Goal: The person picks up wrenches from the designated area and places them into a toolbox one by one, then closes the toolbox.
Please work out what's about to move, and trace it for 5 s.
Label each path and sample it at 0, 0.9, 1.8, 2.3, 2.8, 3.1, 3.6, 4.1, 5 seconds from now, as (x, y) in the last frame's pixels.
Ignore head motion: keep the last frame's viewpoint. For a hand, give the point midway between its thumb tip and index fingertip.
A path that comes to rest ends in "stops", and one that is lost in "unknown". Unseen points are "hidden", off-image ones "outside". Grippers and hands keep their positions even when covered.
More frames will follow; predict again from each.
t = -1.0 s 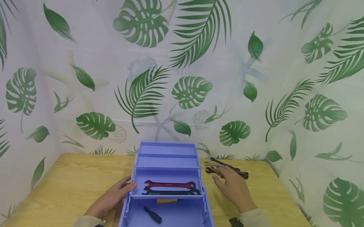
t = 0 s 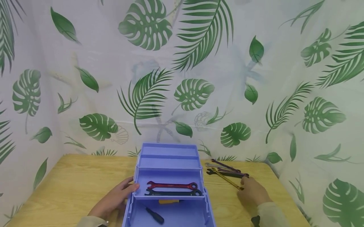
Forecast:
gold combination wrench: (229, 181) (228, 180) (228, 181) (225, 175) (224, 176) (223, 176) (220, 176) (217, 180) (217, 178)
right hand: (240, 182) (241, 184) (240, 184) (237, 176) (233, 176) (232, 175) (229, 175) (226, 179) (228, 179)

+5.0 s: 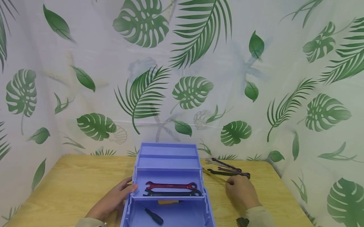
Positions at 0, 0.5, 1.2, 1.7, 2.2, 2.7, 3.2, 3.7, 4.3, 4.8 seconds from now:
gold combination wrench: (218, 178) (219, 164) (201, 164) (200, 165) (200, 166) (196, 169) (190, 175) (178, 187) (169, 187) (168, 188)
right hand: (228, 179) (229, 166) (217, 165) (216, 166) (215, 167) (213, 169) (207, 172) (196, 180) (188, 182) (189, 181)

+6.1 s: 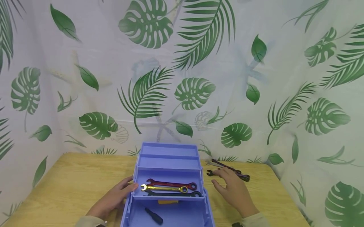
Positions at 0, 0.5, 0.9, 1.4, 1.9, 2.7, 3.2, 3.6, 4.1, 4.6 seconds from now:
black combination wrench: (215, 174) (215, 174) (215, 174) (215, 174) (227, 174) (226, 177) (227, 180) (227, 182) (223, 181) (224, 176)
right hand: (216, 172) (218, 172) (219, 174) (222, 176) (233, 176) (234, 176) (242, 179) (244, 184) (238, 183) (235, 179)

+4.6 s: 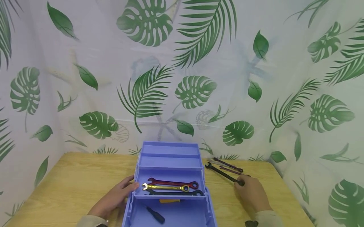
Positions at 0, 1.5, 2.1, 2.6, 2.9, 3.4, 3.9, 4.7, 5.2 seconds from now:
black combination wrench: (225, 175) (229, 178) (229, 179) (227, 166) (221, 160) (205, 168) (197, 176) (193, 180) (192, 182)
right hand: (237, 178) (238, 182) (237, 183) (235, 170) (231, 164) (220, 169) (213, 174) (210, 177) (209, 178)

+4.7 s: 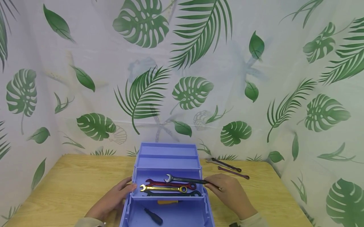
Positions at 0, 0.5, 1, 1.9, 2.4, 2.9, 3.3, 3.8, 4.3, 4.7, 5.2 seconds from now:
black combination wrench: (191, 180) (190, 183) (174, 182) (170, 182) stops
right hand: (208, 177) (207, 178) (196, 177) (195, 172) (219, 167) (219, 168) (220, 168) (218, 169) (226, 170) (243, 170) (243, 174)

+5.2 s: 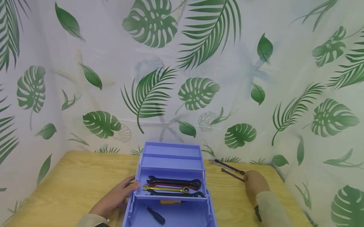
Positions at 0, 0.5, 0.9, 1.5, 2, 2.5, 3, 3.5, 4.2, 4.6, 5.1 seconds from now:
purple combination wrench: (235, 177) (237, 177) (237, 177) (237, 181) (233, 180) (228, 182) (228, 184) (227, 184) (223, 165) (207, 173) (189, 183)
right hand: (246, 176) (248, 177) (247, 178) (247, 182) (239, 178) (236, 182) (235, 185) (234, 184) (231, 166) (218, 171) (207, 178)

